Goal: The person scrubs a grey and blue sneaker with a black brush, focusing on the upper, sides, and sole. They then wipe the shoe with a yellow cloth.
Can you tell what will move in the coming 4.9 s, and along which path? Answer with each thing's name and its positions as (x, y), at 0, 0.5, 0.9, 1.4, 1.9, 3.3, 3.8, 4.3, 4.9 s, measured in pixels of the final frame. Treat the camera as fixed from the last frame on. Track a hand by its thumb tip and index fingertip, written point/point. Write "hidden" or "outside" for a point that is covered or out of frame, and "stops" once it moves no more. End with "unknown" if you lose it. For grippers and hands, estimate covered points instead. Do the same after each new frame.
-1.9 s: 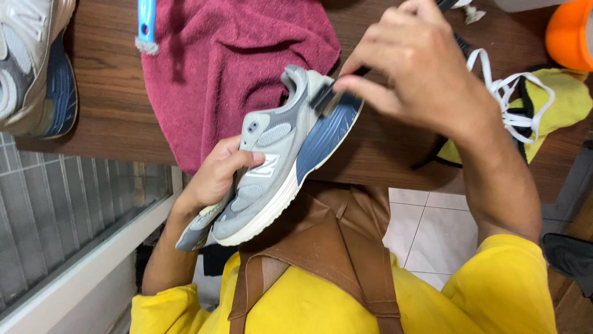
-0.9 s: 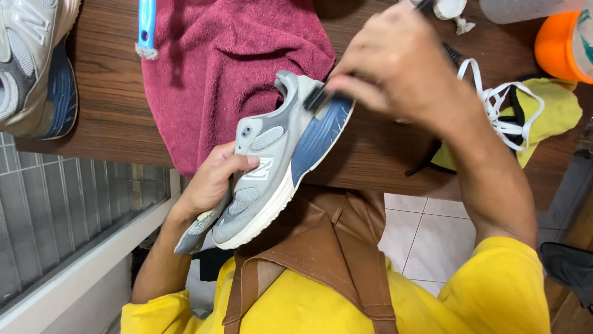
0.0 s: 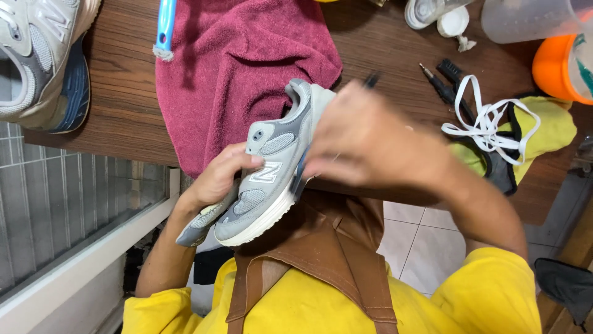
grey and blue unlaced sneaker: (278, 165) (278, 163) (281, 161) (281, 162) (281, 165) (286, 165) (290, 168) (292, 166) (292, 163)
black scrubbing brush: (332, 135) (338, 116) (351, 89) (353, 99) (336, 125) (353, 122) (366, 95) (383, 88) (369, 75)
left hand: (260, 161)/(273, 158) (267, 167)/(277, 158) (271, 173)/(278, 158) (275, 170)/(283, 160) (280, 170)/(278, 168) (279, 172)/(281, 169) (282, 176)/(274, 177) (282, 174)/(279, 176) (278, 169)/(269, 171)
right hand: (302, 171)/(315, 160) (310, 147)/(316, 135) (318, 116)/(328, 111) (319, 128)/(332, 125) (306, 161)/(318, 152) (324, 159)/(328, 149) (325, 125)/(334, 124) (343, 112)/(354, 112) (342, 87)/(350, 88)

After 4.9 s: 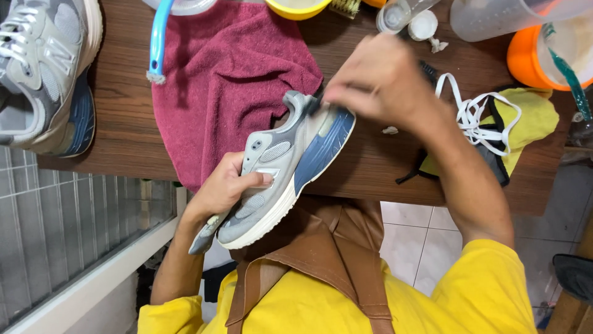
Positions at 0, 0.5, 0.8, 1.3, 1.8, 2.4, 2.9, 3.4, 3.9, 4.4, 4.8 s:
grey and blue unlaced sneaker: (283, 171) (278, 171) (280, 172) (285, 174) (281, 171) (284, 169) (282, 168) (269, 158) (263, 142) (272, 126) (276, 124)
black scrubbing brush: (338, 82) (335, 119) (348, 108) (362, 97) (320, 160) (350, 91) (374, 89) (374, 97) stops
left hand: (270, 177)/(261, 180) (269, 176)/(272, 168) (264, 171)/(273, 164) (267, 176)/(270, 175) (269, 175)/(273, 174) (260, 172)/(272, 164) (245, 177)/(262, 161) (246, 173)/(256, 164) (288, 174)/(284, 141) (274, 183)/(269, 153) (288, 143)/(286, 136)
right hand: (318, 96)/(326, 95) (297, 145)/(308, 145) (324, 118)/(339, 112) (336, 100)/(351, 104) (296, 179)/(302, 173) (334, 95)/(345, 98) (368, 91)/(371, 83) (340, 126)/(341, 108) (306, 181)/(305, 134) (311, 170)/(325, 137) (313, 173)/(361, 142)

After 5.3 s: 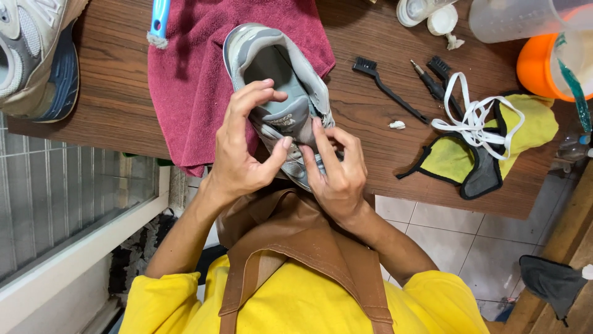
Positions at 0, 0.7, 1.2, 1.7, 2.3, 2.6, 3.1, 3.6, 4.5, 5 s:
grey and blue unlaced sneaker: (283, 107) (298, 109) (298, 109) (298, 109) (298, 109) (298, 109) (298, 109) (289, 108) (275, 120) (295, 135)
yellow and grey cloth: (484, 148) (484, 148) (592, 181) outside (476, 79) (426, 42) (408, 49) (511, 135) (299, 136) (356, 109)
left hand: (289, 136)/(270, 91) (308, 112)/(296, 82) (438, 184)/(449, 151) (531, 163)/(559, 155) (442, 62)/(465, 33) (409, 94)/(415, 69) (416, 121)/(418, 81) (245, 112)/(267, 94) (258, 137)/(249, 128) (275, 144)/(267, 137)
right hand: (305, 143)/(315, 120) (450, 159)/(494, 153) outside outside/(580, 185) (489, 56)/(517, 28) (437, 14)/(463, 1) (446, 7)/(453, 9) (584, 117)/(590, 116) (319, 123)/(328, 129) (381, 89)/(375, 84)

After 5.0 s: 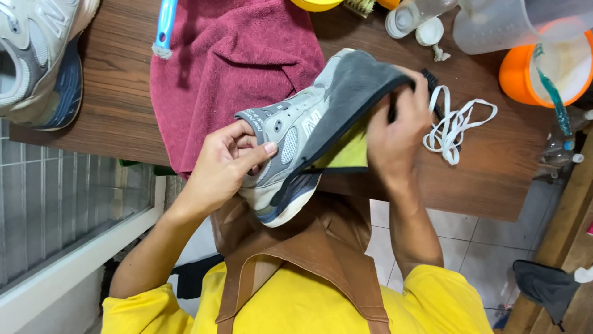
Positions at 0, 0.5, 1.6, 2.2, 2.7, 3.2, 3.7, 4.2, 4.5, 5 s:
grey and blue unlaced sneaker: (295, 141) (283, 148) (292, 152) (307, 153) (303, 150) (282, 165) (278, 165) (258, 143) (279, 162) (275, 166)
yellow and grey cloth: (352, 116) (333, 130) (382, 108) (380, 95) (372, 70) (382, 139) (348, 183) (349, 180) (333, 160) (336, 220)
left hand: (275, 149)/(268, 143) (277, 154)/(272, 141) (296, 193)/(289, 179) (293, 126)/(305, 129) (290, 136)/(299, 137) (331, 202)/(329, 230) (308, 228)/(278, 245) (288, 222)/(255, 235) (310, 248)/(283, 232) (277, 176)/(283, 161)
right hand: (376, 97)/(370, 92) (335, 135)/(338, 132) (387, 123)/(388, 123) (369, 113)/(384, 109) (370, 90)/(383, 82) (379, 182)/(379, 168) (353, 192)/(341, 177) (364, 176)/(352, 158) (332, 159)/(324, 113) (326, 235)/(322, 218)

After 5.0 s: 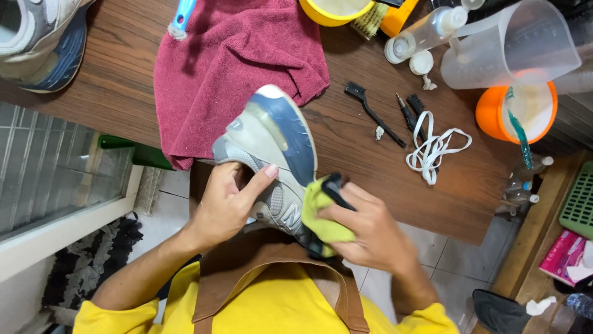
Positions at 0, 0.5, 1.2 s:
grey and blue unlaced sneaker: (273, 158) (352, 127) (279, 143)
yellow and grey cloth: (326, 215) (314, 186) (280, 214)
left hand: (276, 165)/(282, 152) (248, 225)/(322, 200) (216, 156)/(279, 139)
right hand: (315, 228)/(312, 213) (240, 175)/(244, 151) (323, 193)/(297, 199)

